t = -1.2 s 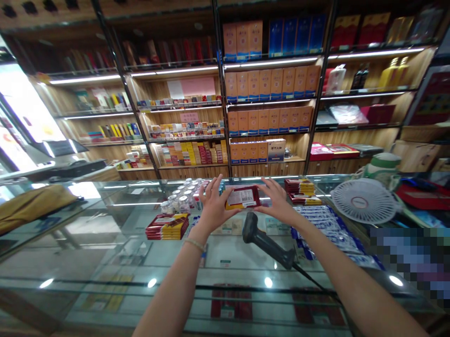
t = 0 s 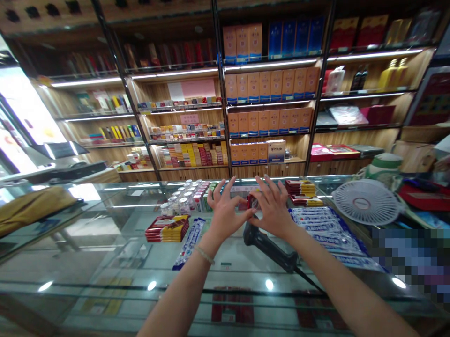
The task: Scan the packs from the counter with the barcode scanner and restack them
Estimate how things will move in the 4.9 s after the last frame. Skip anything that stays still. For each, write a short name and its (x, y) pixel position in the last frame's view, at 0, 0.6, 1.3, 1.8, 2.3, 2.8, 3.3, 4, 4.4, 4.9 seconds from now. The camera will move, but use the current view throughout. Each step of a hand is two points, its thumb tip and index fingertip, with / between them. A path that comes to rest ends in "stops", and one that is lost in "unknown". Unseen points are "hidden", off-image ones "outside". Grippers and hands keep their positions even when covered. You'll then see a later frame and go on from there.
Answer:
red and yellow flat pack: (251, 201) (248, 198) (251, 196) (225, 198) (176, 215) (168, 222) (170, 226) (168, 219) stops
left hand: (252, 209)/(245, 207) (234, 196)/(232, 200) (237, 208)/(235, 186) (210, 212)/(207, 188) (158, 227)/(163, 207) (151, 236)/(156, 217) (154, 238)/(158, 220) (156, 225)/(152, 203) (179, 214)/(176, 195) (224, 200)/(220, 185)
right hand: (248, 212)/(251, 196) (260, 208)/(263, 189) (264, 203)/(266, 187) (237, 209)/(242, 189) (182, 226)/(194, 208) (170, 234)/(185, 218) (170, 236)/(183, 217) (182, 227)/(185, 203) (207, 215)/(208, 196) (258, 203)/(258, 188)

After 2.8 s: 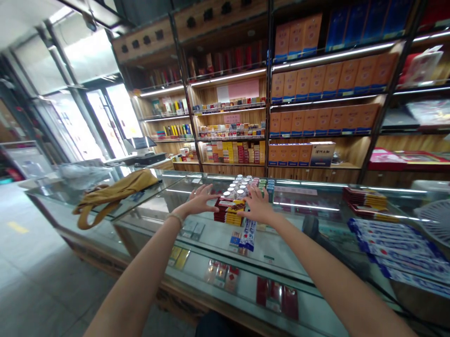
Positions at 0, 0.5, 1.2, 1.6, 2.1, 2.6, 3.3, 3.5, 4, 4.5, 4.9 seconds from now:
red and yellow flat pack: (365, 193) (365, 193) (365, 193) (365, 193) (365, 193) (365, 193) (365, 193) (365, 193) (367, 185) (367, 185) (353, 180)
left hand: (218, 211)/(220, 198) (220, 213)/(220, 200) (223, 203)/(220, 186) (242, 198)/(240, 182) (283, 192)/(278, 178) (317, 184)/(308, 172) (360, 194)/(344, 180) (364, 198)/(348, 185) (366, 205)/(345, 201) (362, 199)/(346, 198) (349, 187)/(335, 187)
right hand: (236, 212)/(243, 202) (235, 214)/(241, 202) (246, 209)/(246, 190) (268, 202)/(266, 187) (319, 200)/(318, 186) (368, 194)/(370, 181) (385, 205)/(390, 198) (385, 205)/(387, 193) (382, 207)/(386, 201) (385, 200)/(388, 198) (380, 188)/(378, 184)

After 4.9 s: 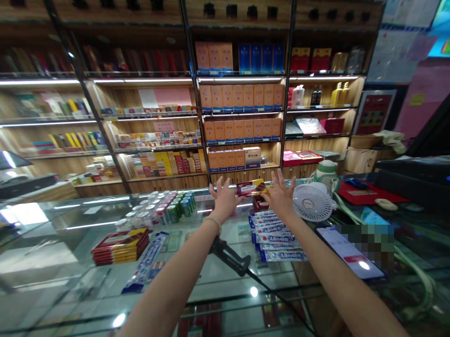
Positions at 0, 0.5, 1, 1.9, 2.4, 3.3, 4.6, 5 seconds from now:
black handheld barcode scanner: (229, 256) (229, 256) (229, 256) (229, 256) (229, 256) (229, 256) (229, 256) (223, 248)
red and yellow flat pack: (250, 187) (225, 188) (219, 198) (213, 203) (212, 213) (222, 208) (211, 207) (211, 209)
left hand: (246, 195)/(238, 196) (211, 199)/(209, 196) (204, 209)/(202, 206) (211, 212)/(205, 196) (213, 218)/(208, 199) (220, 226)/(200, 191) (206, 220)/(204, 200) (205, 222)/(203, 201)
right hand: (264, 192)/(265, 188) (238, 193)/(240, 195) (229, 204)/(230, 206) (218, 210)/(218, 211) (226, 205)/(225, 199) (234, 201)/(230, 200) (219, 233)/(229, 215) (210, 259)/(225, 235)

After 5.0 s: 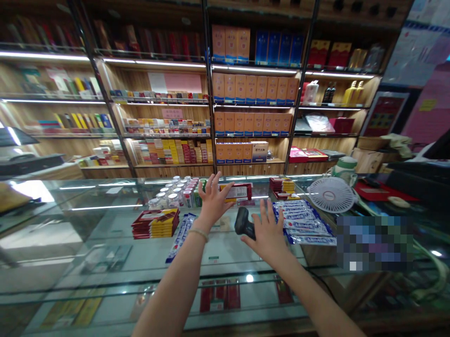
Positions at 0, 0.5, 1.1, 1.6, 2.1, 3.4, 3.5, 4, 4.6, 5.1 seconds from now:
black handheld barcode scanner: (248, 228) (249, 221) (262, 212) (255, 215) (249, 218) (256, 232) stops
red and yellow flat pack: (236, 193) (233, 192) (233, 192) (232, 191) (231, 190) (236, 187) (237, 186) (241, 185) (245, 190) (246, 190)
left hand: (233, 204)/(232, 185) (231, 203)/(230, 184) (230, 203)/(230, 184) (229, 202)/(228, 184) (228, 201)/(227, 184) (233, 199)/(227, 183) (235, 198)/(228, 183) (241, 197)/(232, 180) (251, 208)/(242, 185) (238, 203)/(231, 177)
right hand: (242, 236)/(253, 216) (248, 231)/(252, 222) (259, 224)/(261, 219) (254, 223)/(259, 215) (248, 227)/(254, 217) (247, 198)/(245, 187) (245, 199)/(243, 187) (249, 195)/(248, 183) (245, 207)/(245, 187) (254, 201)/(255, 185)

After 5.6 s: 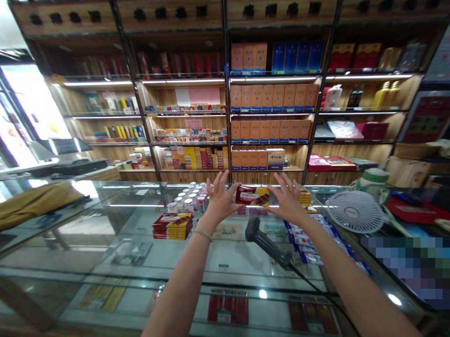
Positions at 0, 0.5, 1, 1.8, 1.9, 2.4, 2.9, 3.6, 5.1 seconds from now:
red and yellow flat pack: (252, 196) (220, 200) (175, 213) (171, 220) stops
left hand: (242, 206)/(240, 186) (209, 213)/(208, 189) (162, 224)/(166, 204) (160, 232)/(164, 215) (159, 231)/(166, 210) (168, 220)/(173, 202) (216, 209)/(219, 196) (275, 201)/(272, 188) (294, 207)/(287, 204)
right hand: (265, 205)/(266, 190) (233, 212)/(236, 194) (186, 225)/(194, 207) (177, 231)/(187, 214) (177, 232)/(187, 213) (193, 222)/(196, 204) (242, 204)/(242, 195) (304, 196)/(304, 187) (309, 205)/(312, 204)

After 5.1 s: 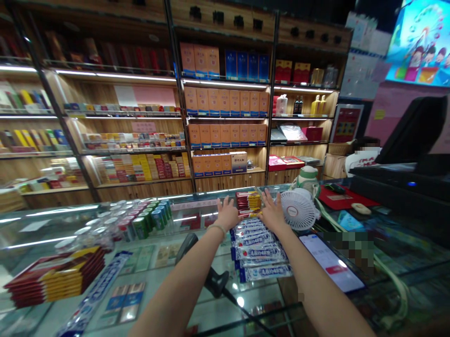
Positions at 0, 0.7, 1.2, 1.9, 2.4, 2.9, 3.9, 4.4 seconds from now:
red and yellow flat pack: (248, 195) (227, 199) (204, 208) (201, 219) (197, 219) (193, 222) stops
left hand: (244, 218)/(238, 215) (214, 209)/(210, 204) (184, 219)/(181, 214) (185, 236)/(182, 211) (179, 238)/(178, 216) (179, 239)/(177, 217) (180, 238)/(176, 219) (178, 239)/(176, 221)
right hand: (258, 213)/(261, 211) (241, 203)/(241, 205) (218, 212)/(219, 214) (215, 220)/(217, 223) (213, 221)/(215, 222) (189, 266)/(204, 239) (188, 277)/(201, 258) (207, 233)/(207, 217)

